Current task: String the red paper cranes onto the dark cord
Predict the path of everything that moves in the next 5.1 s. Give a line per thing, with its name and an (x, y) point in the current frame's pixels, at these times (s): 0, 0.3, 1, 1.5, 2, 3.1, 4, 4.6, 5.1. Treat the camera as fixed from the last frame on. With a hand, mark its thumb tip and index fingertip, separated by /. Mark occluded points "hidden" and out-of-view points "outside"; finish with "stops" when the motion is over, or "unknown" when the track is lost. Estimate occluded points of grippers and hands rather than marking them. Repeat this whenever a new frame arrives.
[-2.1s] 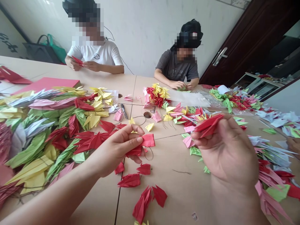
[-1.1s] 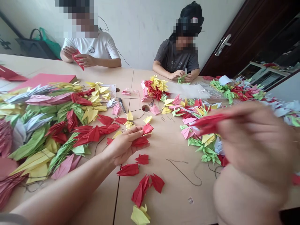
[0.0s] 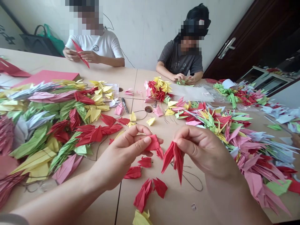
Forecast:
large red paper crane: (173, 156) (157, 150) (160, 149) (176, 149) stops
bunch of small red paper cranes: (153, 143) (148, 146) (147, 128) (135, 146) (134, 154) (142, 163) (148, 164) (152, 169) (150, 172)
small red paper crane: (160, 187) (160, 187) (160, 187) (160, 187) (160, 187) (160, 159) hidden hidden hidden
small red paper crane: (145, 162) (145, 162) (145, 162) (145, 162) (147, 161) (148, 155) stops
left hand: (153, 137)/(151, 137) (156, 142)/(149, 141) (145, 129)/(149, 120) (137, 146)/(136, 136) (138, 155)/(142, 150) (146, 162)/(145, 159) (149, 168)/(147, 159) (140, 175)/(152, 168) (142, 176)/(143, 176)
right hand: (171, 140)/(173, 149) (160, 142)/(163, 150) (159, 153)/(157, 149) (165, 148)/(163, 144) (150, 159)/(151, 159) (160, 163)/(157, 151) (156, 175)/(148, 180) (154, 171)/(151, 170) (155, 173)/(150, 168)

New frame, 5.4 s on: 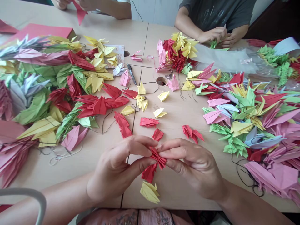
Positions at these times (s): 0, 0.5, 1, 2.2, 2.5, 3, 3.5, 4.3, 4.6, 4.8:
bunch of small red paper cranes: (158, 157) (159, 160) (158, 161) (163, 160) (171, 153) (180, 152) (162, 160) (164, 151) (165, 154) (164, 155)
small red paper crane: (149, 173) (149, 173) (149, 173) (151, 155) (153, 144) (146, 135) (155, 148) hidden hidden hidden
left hand: (151, 159)/(150, 161) (148, 164)/(149, 155) (148, 164)/(153, 155) (152, 158)/(162, 150) (153, 149)/(153, 136) (142, 133)/(142, 125) (155, 152)/(159, 143) (154, 156)/(161, 126) (160, 152)/(164, 130) (161, 155)/(171, 144)
right hand: (164, 159)/(157, 158) (162, 165)/(158, 157) (159, 170)/(156, 158) (166, 158)/(163, 164) (173, 148)/(171, 154) (180, 146)/(181, 154) (166, 159)/(163, 163) (168, 147)/(161, 145) (162, 144)/(159, 150) (160, 145)/(159, 150)

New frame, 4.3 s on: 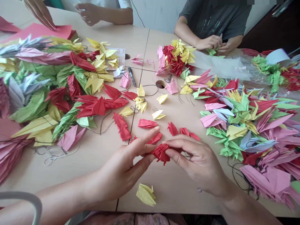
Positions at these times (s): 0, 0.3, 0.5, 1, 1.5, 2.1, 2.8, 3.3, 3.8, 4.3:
bunch of small red paper cranes: (162, 153) (163, 156) (162, 156) (160, 164) (154, 155) (158, 146) (155, 152) (158, 144) (162, 151) (175, 153)
small red paper crane: (147, 124) (147, 124) (147, 124) (147, 124) (150, 128) (152, 131) (157, 130) (154, 133) (151, 142) (138, 130)
left hand: (152, 157)/(160, 128) (158, 153)/(162, 132) (158, 157)/(169, 145) (150, 173)/(160, 179) (144, 132)/(148, 123) (146, 137)/(150, 131) (149, 137)/(153, 140) (148, 138)/(154, 135) (151, 137)/(153, 133) (138, 125)/(137, 119)
right hand: (165, 149)/(159, 147) (160, 145)/(157, 151) (158, 146)/(157, 152) (157, 167)/(149, 166) (156, 152)/(152, 154) (165, 143)/(158, 145) (158, 148)/(151, 149) (159, 143)/(154, 144) (164, 151)/(159, 151) (172, 154)/(168, 155)

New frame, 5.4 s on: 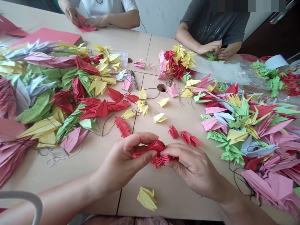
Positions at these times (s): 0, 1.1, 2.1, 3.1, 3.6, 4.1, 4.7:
bunch of small red paper cranes: (162, 160) (162, 148) (161, 162) (184, 138) (170, 147) (165, 154) (168, 156)
small red paper crane: hidden hidden hidden (152, 157) (161, 155) (154, 154) (145, 154)
small red paper crane: (125, 131) (125, 131) (125, 131) (125, 131) (125, 131) (125, 131) (129, 139)
dark cord: hidden hidden hidden (184, 159) (203, 174) (205, 180) hidden
left hand: (156, 152)/(157, 139) (162, 154)/(162, 142) (171, 179)/(175, 150) (152, 158)/(156, 144) (160, 158)/(158, 148) (150, 144)/(154, 143) (123, 137)/(131, 133)
right hand: (165, 159)/(159, 158) (164, 149)/(162, 139) (159, 160)/(153, 157) (182, 140)/(183, 128) (168, 153)/(166, 141) (165, 157)/(164, 147) (167, 158)/(163, 155)

